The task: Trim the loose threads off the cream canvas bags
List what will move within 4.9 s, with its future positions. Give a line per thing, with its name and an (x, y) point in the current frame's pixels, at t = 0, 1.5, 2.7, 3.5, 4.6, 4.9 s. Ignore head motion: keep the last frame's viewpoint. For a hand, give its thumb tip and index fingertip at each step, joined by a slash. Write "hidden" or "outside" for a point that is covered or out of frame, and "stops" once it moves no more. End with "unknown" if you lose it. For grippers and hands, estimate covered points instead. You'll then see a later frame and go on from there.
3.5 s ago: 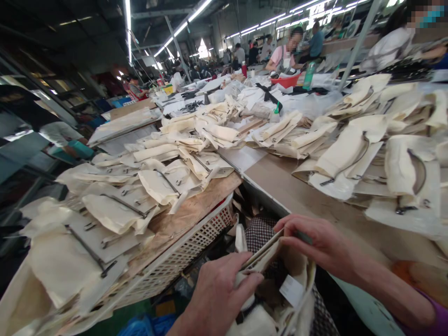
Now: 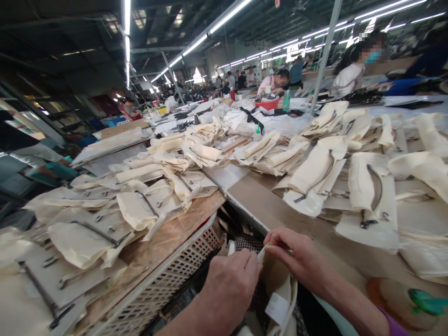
cream canvas bag: (270, 299) (256, 290) (248, 311) (256, 318) (254, 306) (253, 302)
left hand: (254, 264)/(254, 276) (233, 259)/(233, 278) (257, 275)/(259, 269) (269, 272)/(269, 273) (258, 260)/(254, 265) (264, 257)/(258, 263)
right hand: (269, 244)/(274, 255) (260, 266)/(253, 251) (265, 332)/(269, 280) outside/(281, 299) (282, 304)/(281, 304) (284, 293)/(280, 299)

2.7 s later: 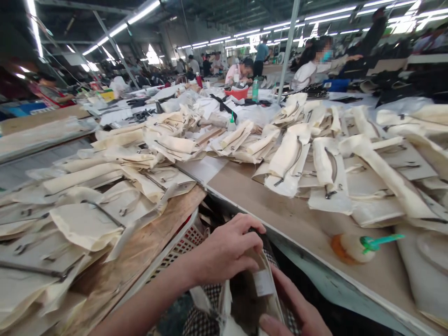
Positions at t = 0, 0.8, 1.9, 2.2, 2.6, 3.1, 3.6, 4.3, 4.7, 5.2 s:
cream canvas bag: (249, 301) (256, 304) (254, 294) (252, 291) (251, 291) (253, 290) (252, 289) (249, 292) (248, 290) (254, 288)
left hand: (253, 263)/(255, 257) (263, 257)/(264, 258) (252, 248)/(249, 254) (257, 244)/(253, 251) (257, 244)/(253, 250) (258, 241)/(256, 247) (257, 246)/(257, 253) (253, 249)/(255, 254) (256, 247)/(255, 251) (259, 243)/(258, 251)
right hand: (266, 313)/(262, 263) (282, 316)/(274, 278) (278, 282)/(277, 283) (278, 272)/(276, 279) (277, 273)/(276, 282) (278, 269)/(277, 279) (280, 269)/(280, 277) (271, 261)/(268, 260) (271, 258)/(266, 260) (275, 251)/(274, 262)

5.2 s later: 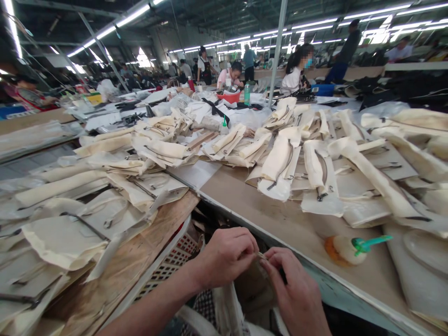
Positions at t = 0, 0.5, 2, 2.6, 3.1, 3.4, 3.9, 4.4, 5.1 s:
cream canvas bag: (249, 302) (248, 305) (254, 323) (251, 324) (244, 295) (240, 298) (234, 302) (242, 298) (245, 299)
left hand: (253, 252)/(252, 261) (252, 260)/(244, 261) (263, 271)/(256, 267) (260, 272)/(253, 273) (234, 265)/(240, 244) (225, 263)/(230, 259) (223, 264)/(231, 263) (237, 259)/(239, 268) (239, 257)/(223, 262)
right hand: (270, 261)/(269, 272) (264, 262)/(269, 271) (281, 309)/outside (267, 292)/(277, 309) (260, 278)/(264, 294) (260, 281)/(263, 297) (251, 273)/(244, 266) (250, 261)/(243, 261) (249, 260)/(244, 269)

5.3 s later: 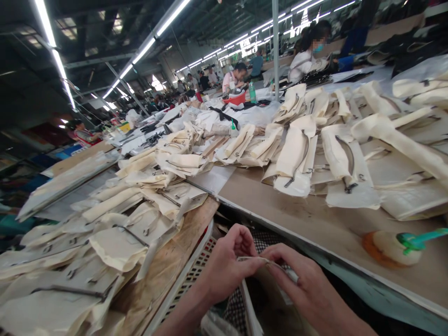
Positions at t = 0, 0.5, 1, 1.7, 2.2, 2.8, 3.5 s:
cream canvas bag: (270, 304) (259, 309) (268, 302) (262, 305) (258, 306) (259, 309) (259, 299)
left hand: (261, 265)/(252, 251) (241, 278)/(242, 271) (252, 269)/(257, 262) (249, 274)/(252, 260) (247, 266)/(250, 270) (251, 266)/(250, 275) (250, 262)/(251, 259)
right hand: (270, 264)/(265, 269) (265, 263)/(257, 263) (280, 258)/(264, 249) (252, 256)/(255, 263) (253, 254)/(248, 259) (255, 260)/(256, 266) (260, 259)/(255, 264)

